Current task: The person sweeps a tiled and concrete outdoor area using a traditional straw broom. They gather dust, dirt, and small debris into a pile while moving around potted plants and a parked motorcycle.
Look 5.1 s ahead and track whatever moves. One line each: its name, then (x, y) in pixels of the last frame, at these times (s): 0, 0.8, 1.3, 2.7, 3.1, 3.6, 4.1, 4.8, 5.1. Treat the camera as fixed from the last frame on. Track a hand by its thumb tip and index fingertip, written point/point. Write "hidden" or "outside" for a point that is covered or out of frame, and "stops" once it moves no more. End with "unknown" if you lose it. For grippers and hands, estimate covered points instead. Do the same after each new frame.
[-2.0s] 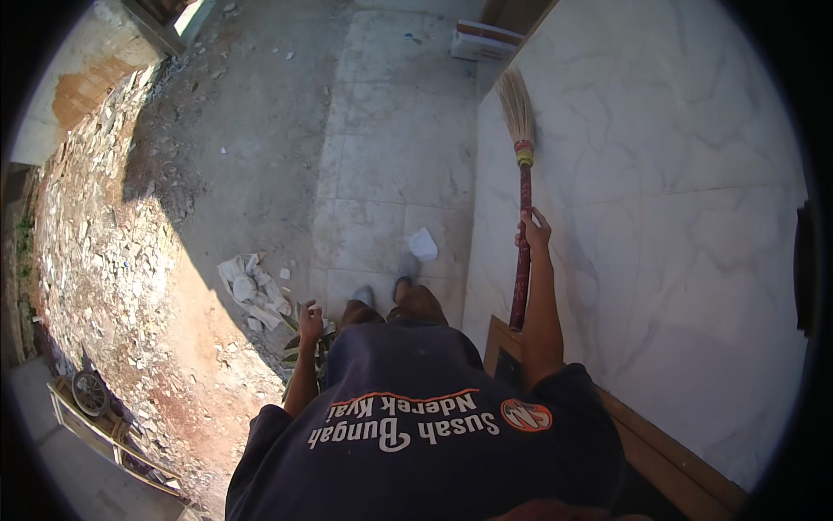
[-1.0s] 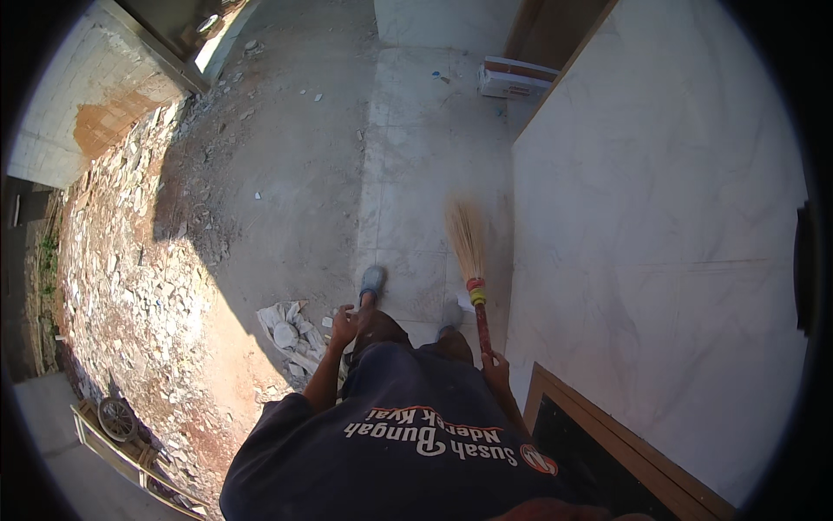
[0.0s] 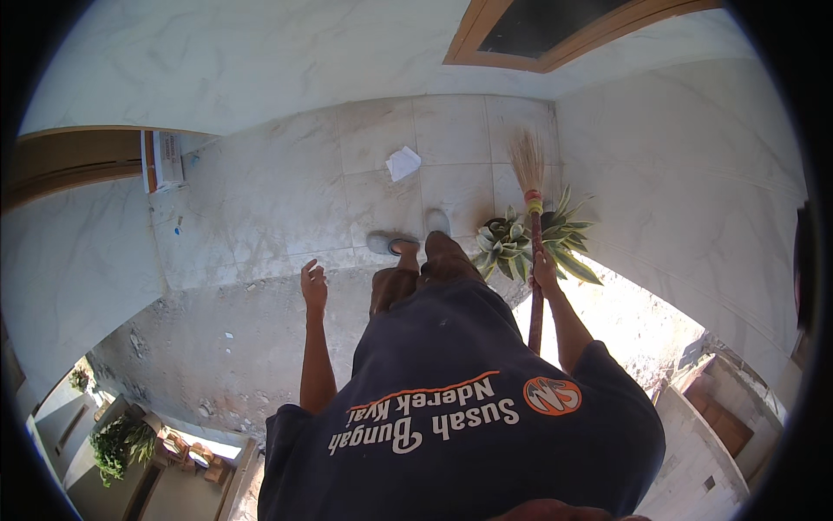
straw broom with red handle: (535, 221) (451, 238) (434, 257) (449, 259) (484, 187) (375, 188) (387, 185) (405, 173) (339, 170)
left hand: (320, 270)/(317, 263) (386, 349)/(381, 345) (393, 364)/(386, 360) (402, 360)/(396, 357) (366, 342)/(362, 339) (269, 315)/(269, 310) (278, 304)/(279, 300) (278, 298)/(278, 293) (277, 316)/(276, 312)
right hand: (540, 253)/(538, 247) (505, 261)/(499, 250) (462, 267)/(458, 257) (499, 259)/(490, 249) (490, 215)/(491, 213) (389, 208)/(394, 194) (390, 203)/(399, 199) (413, 193)/(416, 195) (337, 183)/(348, 181)

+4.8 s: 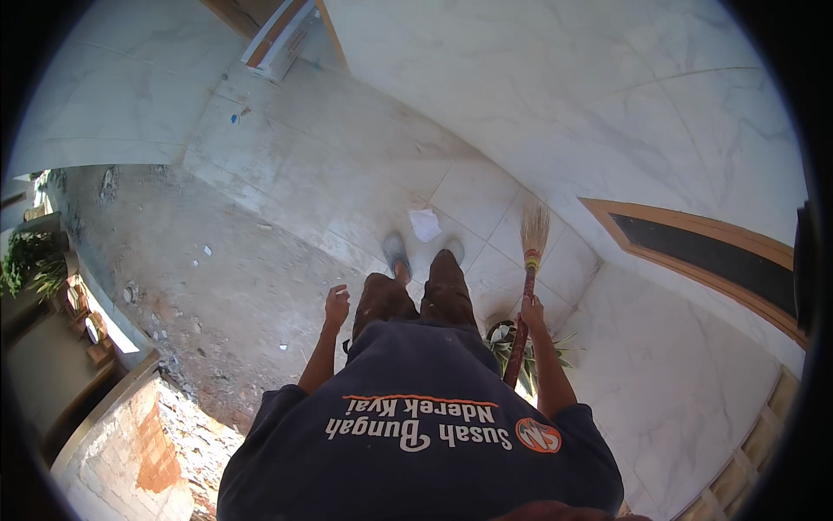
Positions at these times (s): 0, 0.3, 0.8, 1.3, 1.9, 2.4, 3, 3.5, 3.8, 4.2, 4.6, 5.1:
straw broom with red handle: (530, 276) (465, 218) (468, 182) (459, 170) (399, 273) (464, 214) (435, 260) (421, 202) (349, 184) (256, 162) (221, 132) (190, 100)
left hand: (346, 294)/(345, 288) (338, 312)/(335, 306) (371, 324)/(366, 319) (390, 351)/(384, 348) (391, 390)/(386, 385) (397, 394)/(393, 390) (401, 380)/(396, 377) (371, 345)/(368, 343) (339, 334)/(338, 333) (223, 286)/(223, 284) (200, 257)/(202, 257) (127, 204)/(127, 204)
right hand: (526, 296)/(524, 297) (459, 230)/(463, 232) (489, 201)/(485, 186) (491, 185)/(484, 174) (433, 274)/(429, 262) (477, 234)/(481, 227) (489, 264)/(488, 252) (472, 239)/(475, 233) (398, 212)/(405, 211) (299, 177)/(305, 170) (251, 138)/(255, 134) (198, 106)/(208, 99)

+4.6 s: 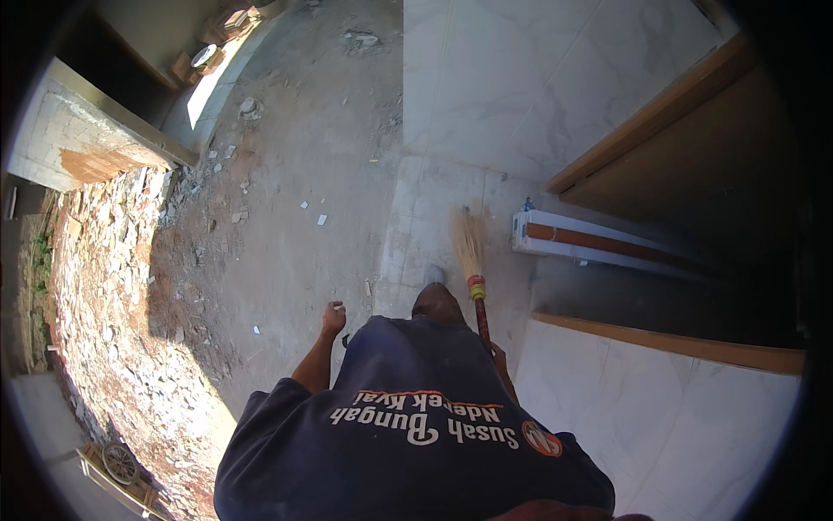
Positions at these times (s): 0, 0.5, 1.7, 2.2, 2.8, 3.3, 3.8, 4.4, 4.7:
straw broom with red handle: (478, 294) (508, 243) (529, 183) (524, 188) (507, 188) (507, 186) (516, 187) (535, 173) (535, 149)
left hand: (342, 307)/(339, 303) (378, 190)/(376, 184) outside stops
right hand: (482, 346)/(483, 340) (508, 275)/(513, 274) (530, 194)/(523, 198) (527, 202)/(523, 204) (513, 205)/(514, 207) (502, 203)/(507, 203) (537, 212)/(535, 213) (534, 179)/(528, 174) (540, 154)/(534, 150)

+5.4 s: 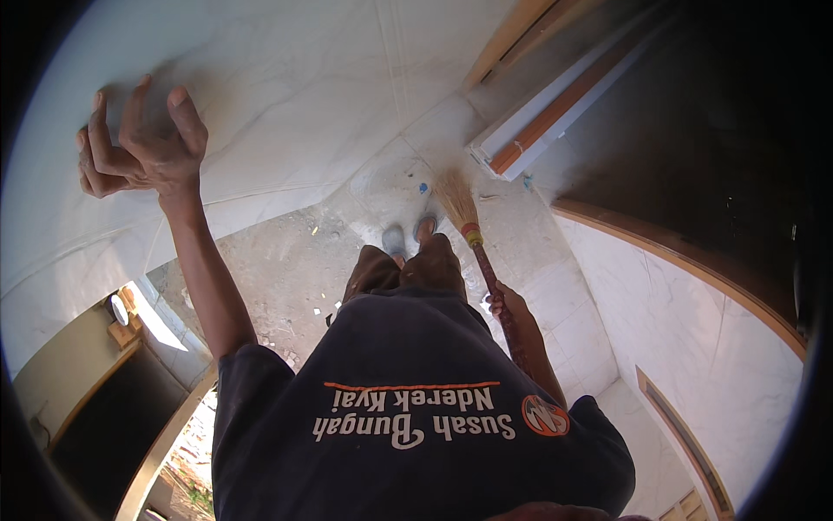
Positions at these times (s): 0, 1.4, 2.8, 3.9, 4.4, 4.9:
straw broom with red handle: (478, 250) (572, 345) (560, 310) (569, 297) (506, 313) (540, 382)
blue plastic wrapper: (452, 169) (452, 169) (452, 169) (452, 169) (468, 288) (398, 245)
left hand: (182, 82)/(142, 85) (457, 329)/(463, 312) (430, 356)/(423, 345) (423, 379)/(416, 373) (399, 392)/(391, 386) (406, 317)/(405, 309)
right hand: (497, 279)/(492, 288) (563, 351)/(563, 349) (556, 329)/(556, 321) (563, 324)/(570, 311) (521, 347)/(523, 332) (515, 406)/(523, 403)

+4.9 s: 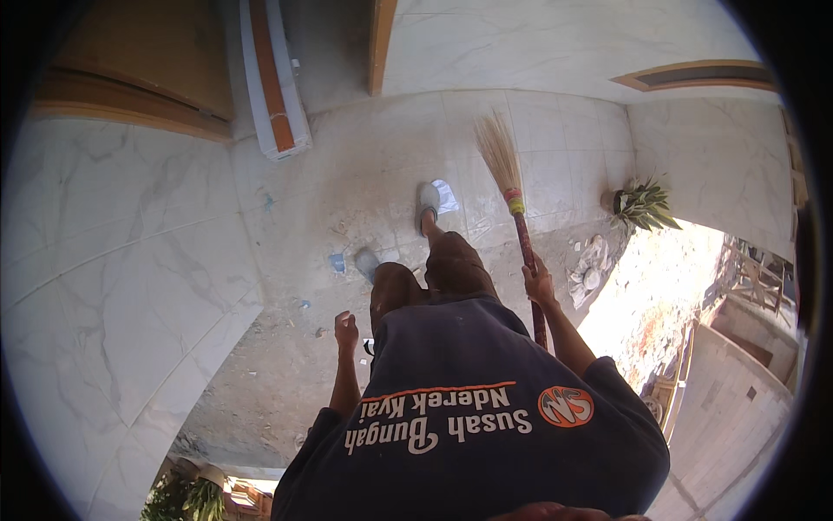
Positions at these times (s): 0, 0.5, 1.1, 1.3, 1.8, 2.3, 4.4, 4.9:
straw broom with red handle: (519, 221) (498, 358) (589, 292) (597, 264) (492, 323) (570, 321) (564, 343) (493, 344)
white piece of paper: (445, 197) (445, 197) (445, 197) (445, 197) (435, 321) (314, 364) stops
left hand: (351, 315)/(346, 310) (312, 267)/(310, 264) (415, 318)/(407, 310) (459, 360)/(453, 353) (462, 411)/(454, 408) (446, 406)/(441, 402) (456, 436)/(450, 433) (434, 434)/(428, 431)
right hand: (524, 269)/(533, 256) (478, 386)/(469, 394) (583, 327)/(579, 326) (596, 303)/(591, 307) (532, 337)/(536, 340) (575, 365)/(571, 372) (564, 370)/(558, 377) (523, 359)/(528, 367)

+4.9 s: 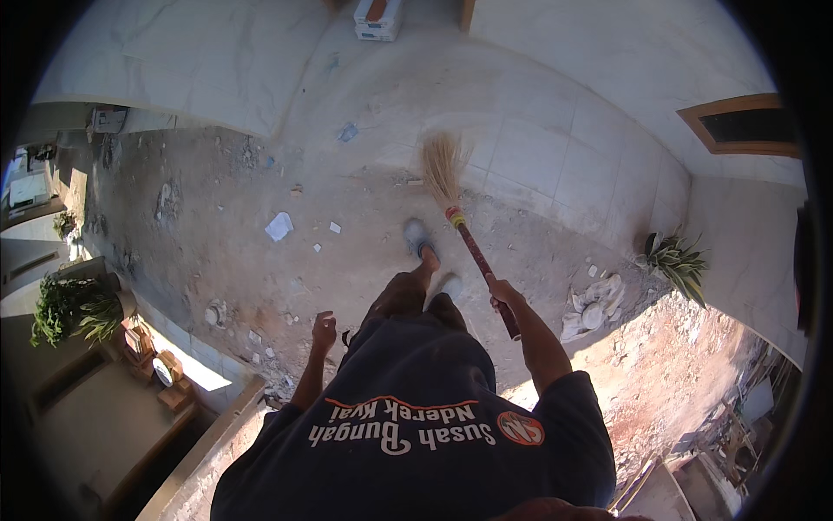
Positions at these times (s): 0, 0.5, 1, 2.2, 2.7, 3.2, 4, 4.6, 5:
straw broom with red handle: (462, 229) (523, 188) (469, 171) (469, 105) (444, 139) (417, 132) (342, 143) (329, 77) (298, 144)
left hand: (334, 319)/(331, 313) (346, 279)/(343, 272) (335, 347)/(330, 342) (360, 309)/(353, 303) (375, 315)/(368, 310) (386, 317)/(378, 313) (306, 302)/(303, 298) (306, 311)/(303, 307) (312, 332)/(310, 329)
right hand: (491, 272)/(494, 292) (538, 256)/(533, 278) (491, 205)/(495, 226) (520, 143)/(532, 164) (473, 168)/(484, 188) (484, 158)/(501, 176) (380, 153)/(399, 166) (349, 97)/(359, 113) (340, 144)/(360, 153)

